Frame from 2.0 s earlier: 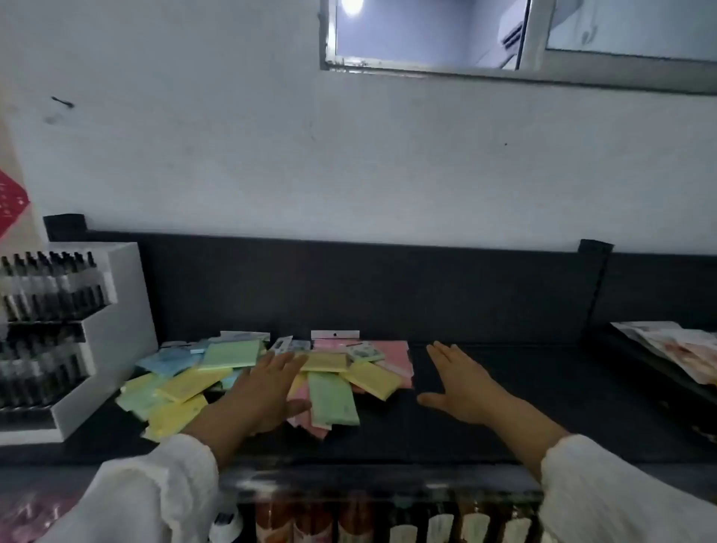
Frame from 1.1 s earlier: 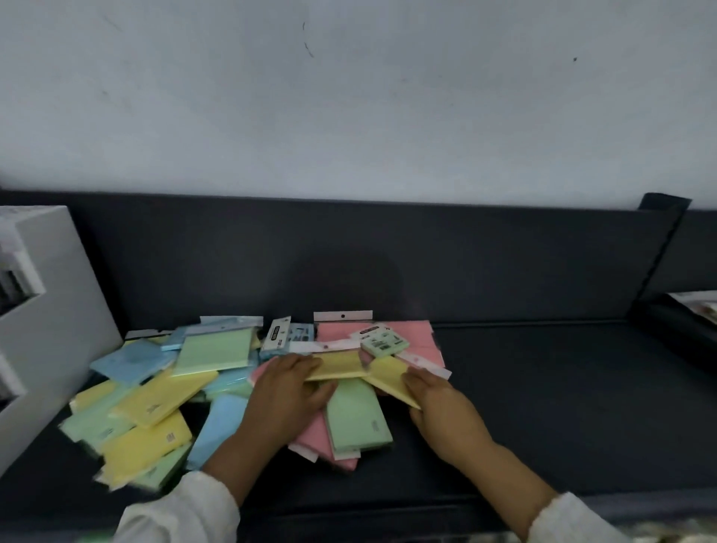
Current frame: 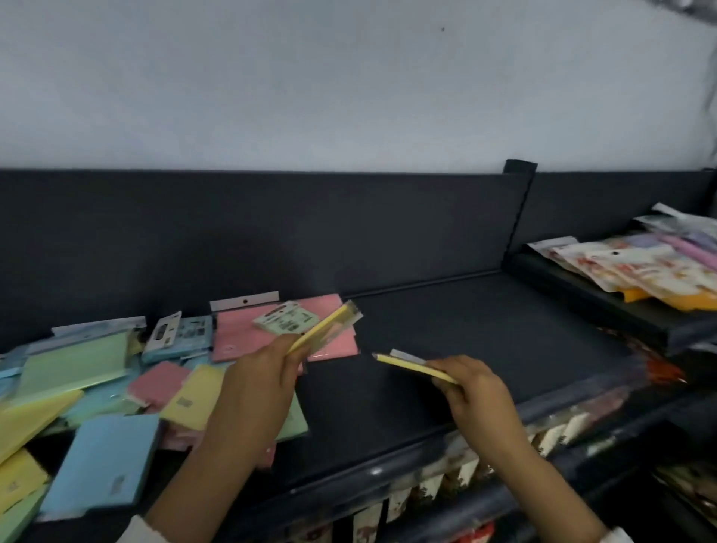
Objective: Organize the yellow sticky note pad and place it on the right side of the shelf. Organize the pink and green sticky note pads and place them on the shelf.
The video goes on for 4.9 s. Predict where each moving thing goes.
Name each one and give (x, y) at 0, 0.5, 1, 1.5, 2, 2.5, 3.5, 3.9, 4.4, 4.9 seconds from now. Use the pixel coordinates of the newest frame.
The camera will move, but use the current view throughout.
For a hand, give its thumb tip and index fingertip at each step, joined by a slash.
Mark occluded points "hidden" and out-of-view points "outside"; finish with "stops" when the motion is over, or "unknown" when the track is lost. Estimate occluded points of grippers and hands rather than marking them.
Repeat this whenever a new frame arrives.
yellow sticky note pad: (416, 367) (480, 343) (496, 286) (500, 283) (527, 285) hidden hidden hidden hidden hidden
yellow sticky note pad: (323, 329) (409, 313) (473, 277) (485, 262) (503, 277) (497, 288) stops
green sticky note pad: (294, 419) (294, 419) (294, 419) (294, 419) (294, 419) (294, 419) (294, 419) (294, 419) (294, 419) (268, 403)
left hand: (298, 346)/(303, 337) (396, 332)/(404, 329) (483, 285)/(482, 283) (500, 263)/(493, 269) (509, 280)/(506, 264) (517, 292)/(501, 284) (433, 309)/(416, 292) (358, 356)/(336, 340) (230, 376)/(211, 349) (136, 403)/(124, 368)
right hand: (440, 383)/(421, 365) (518, 348)/(487, 337) (524, 286)/(509, 287) (528, 290)/(513, 285) (576, 270)/(563, 257) (586, 266)/(573, 243) (537, 294)/(517, 271) (461, 319)/(436, 294) (331, 358)/(315, 318) (233, 432)/(231, 354)

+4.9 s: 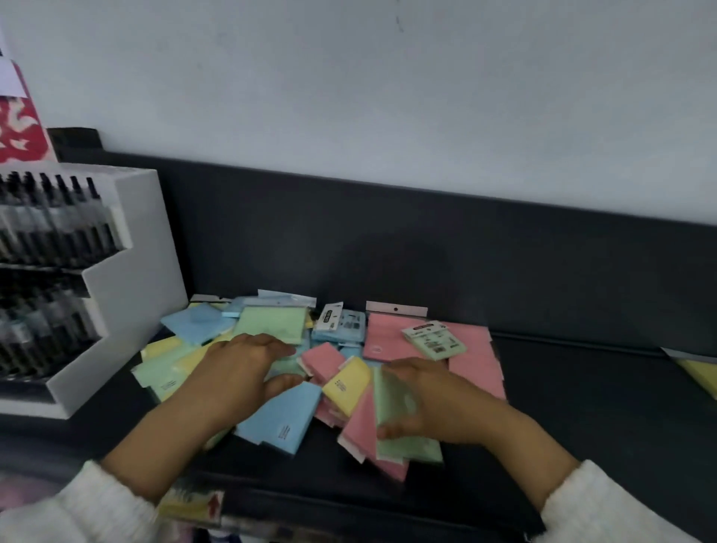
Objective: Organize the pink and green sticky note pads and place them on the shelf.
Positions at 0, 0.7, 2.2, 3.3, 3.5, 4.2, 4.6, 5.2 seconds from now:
green sticky note pad: (401, 416) (394, 393) (547, 387) outside outside (665, 427) (626, 382) (628, 372)
pink sticky note pad: (365, 432) (365, 432) (419, 338) (690, 381) (686, 383) (583, 405) (571, 376) (557, 359)
left hand: (307, 373)/(301, 340) (334, 407)/(358, 366) (395, 331)/(403, 332) (710, 379)/(684, 381) (712, 381)/(688, 377) (558, 421)/(590, 399) (610, 403)/(581, 376) (575, 372)/(575, 357)
right hand: (374, 433)/(380, 358) (393, 413)/(389, 407) (578, 392)/(577, 373) outside outside outside/(674, 418) (656, 397)/(630, 369) (655, 389)/(627, 354)

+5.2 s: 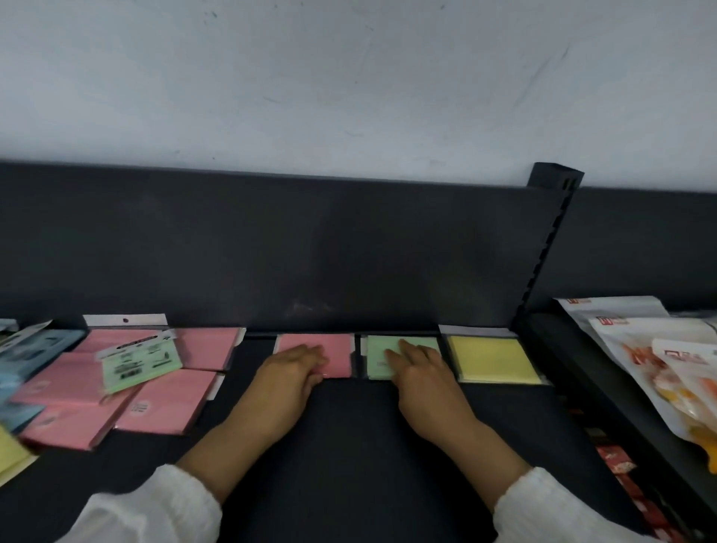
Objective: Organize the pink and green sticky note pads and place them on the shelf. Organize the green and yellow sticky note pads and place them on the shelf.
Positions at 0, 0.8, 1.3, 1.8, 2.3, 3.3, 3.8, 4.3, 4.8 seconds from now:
left hand: (318, 371)/(327, 351) (268, 386)/(276, 355) (119, 423)/(121, 387) outside outside outside outside outside outside
right hand: (402, 378)/(386, 339) (392, 372)/(390, 325) (326, 376)/(326, 322) (30, 414)/(47, 346) outside outside outside outside (14, 404)/outside

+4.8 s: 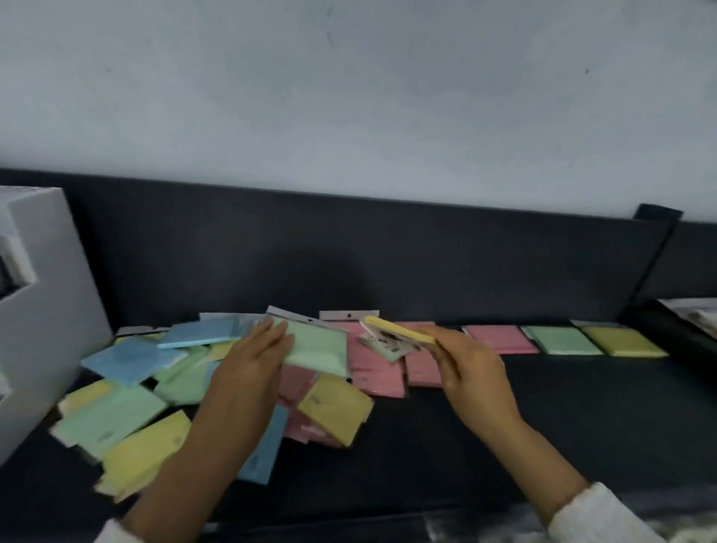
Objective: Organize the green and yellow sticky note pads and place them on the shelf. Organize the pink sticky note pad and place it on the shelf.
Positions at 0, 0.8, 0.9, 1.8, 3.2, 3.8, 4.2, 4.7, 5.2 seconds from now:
green sticky note pad: (310, 346) (571, 372) (590, 374) (563, 334) (558, 339) (564, 339) stops
yellow sticky note pad: (398, 333) (651, 371) (679, 372) (689, 352) (618, 339) stops
left hand: (266, 371)/(279, 343) (538, 413)/(564, 381) (560, 413)/(583, 380) (557, 338)/(562, 320) (574, 351)/(556, 334) (579, 361)/(559, 344) (521, 403)/(495, 378) (406, 391)/(390, 357) (350, 364)/(339, 354)
right hand: (432, 350)/(408, 327) (697, 393)/(678, 370) outside/(706, 371) outside/(710, 349) (642, 350)/(614, 327) (664, 354)/(638, 332) (607, 383)/(581, 362) (478, 396)/(465, 345) (418, 387)/(428, 362)

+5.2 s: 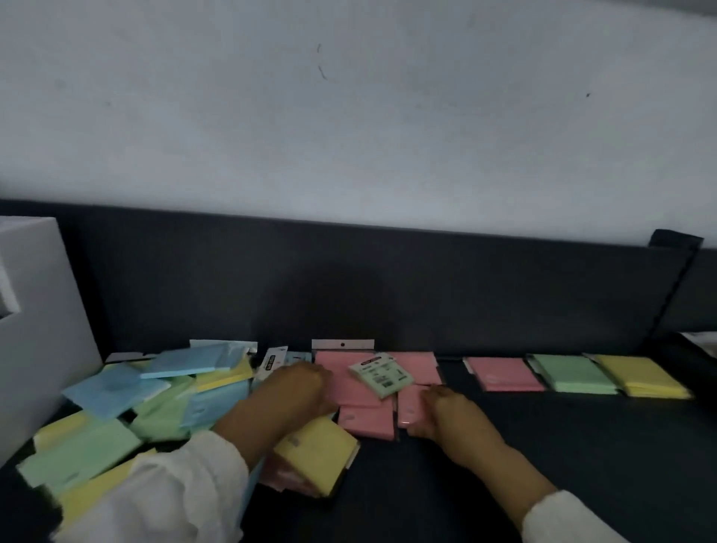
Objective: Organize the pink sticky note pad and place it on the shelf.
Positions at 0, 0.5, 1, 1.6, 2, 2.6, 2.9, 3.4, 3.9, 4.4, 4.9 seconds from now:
pink sticky note pad: (414, 406) (413, 401) (427, 425) (525, 412) (536, 434) stops
pink sticky note pad: (350, 389) (352, 375) (372, 332) (456, 343) (577, 356) (588, 350) (557, 361) (550, 362) (560, 361) stops
small green sticky note pad: (381, 375) (381, 375) (381, 375) (381, 375) (381, 375) (381, 375) (381, 375) (384, 362) (387, 348) (368, 361) (394, 354)
pink sticky note pad: (416, 367) (416, 367) (416, 367) (416, 367) (416, 367) (416, 367) (416, 367) (416, 367) (399, 369) (411, 346) (494, 364)
left hand: (335, 401)/(325, 388) (326, 387)/(334, 379) (352, 336)/(344, 338) (410, 351)/(417, 341) (494, 373)/(507, 353) (519, 367)/(518, 337) (512, 383)/(501, 355) (441, 375)/(423, 347) (386, 358)/(372, 357) (361, 369)/(369, 347) (384, 378)/(395, 353)
right hand: (408, 427)/(421, 399) (412, 414)/(422, 407) (453, 430)/(441, 426) (563, 431)/(528, 389) (566, 417)/(545, 396) (559, 359)/(558, 350) (544, 365)/(537, 366) (495, 368)/(481, 351) (417, 378)/(416, 368) (439, 349)/(425, 343) (524, 374)/(501, 359)

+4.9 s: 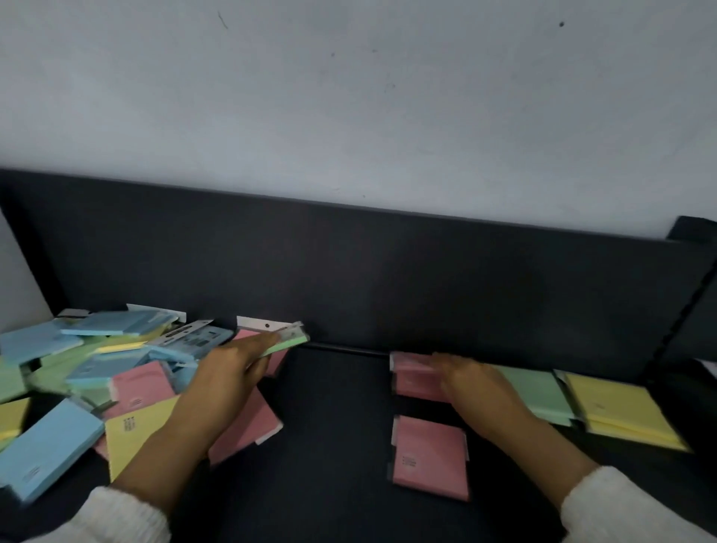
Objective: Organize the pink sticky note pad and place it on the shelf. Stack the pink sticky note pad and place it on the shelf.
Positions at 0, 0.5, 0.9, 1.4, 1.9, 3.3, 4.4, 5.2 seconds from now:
small green sticky note pad: (285, 339) (315, 361) (352, 346) (521, 391) (576, 476) hidden (403, 455) hidden
pink sticky note pad: (416, 365) (437, 376) stops
pink sticky note pad with white header: (258, 340) (258, 340) (258, 340) (258, 340) (258, 340) (258, 346) (269, 319) (129, 359)
small pink sticky note pad: (141, 386) (141, 386) (141, 386) (141, 386) (141, 386) (162, 387) (158, 386) hidden
left hand: (261, 363)/(281, 339) (286, 376)/(305, 356) (340, 355)/(343, 344) (506, 409)/(506, 393) (434, 413)/(426, 401) (129, 402)/(151, 388) (125, 351)/(148, 330) (49, 310)/(70, 329)
right hand: (447, 382)/(428, 360) (346, 352)/(352, 334) (374, 345)/(377, 317) (491, 421)/(503, 359) (569, 500)/(521, 425) (213, 371)/(248, 340) (249, 322)/(257, 320) (94, 332)/(107, 305)

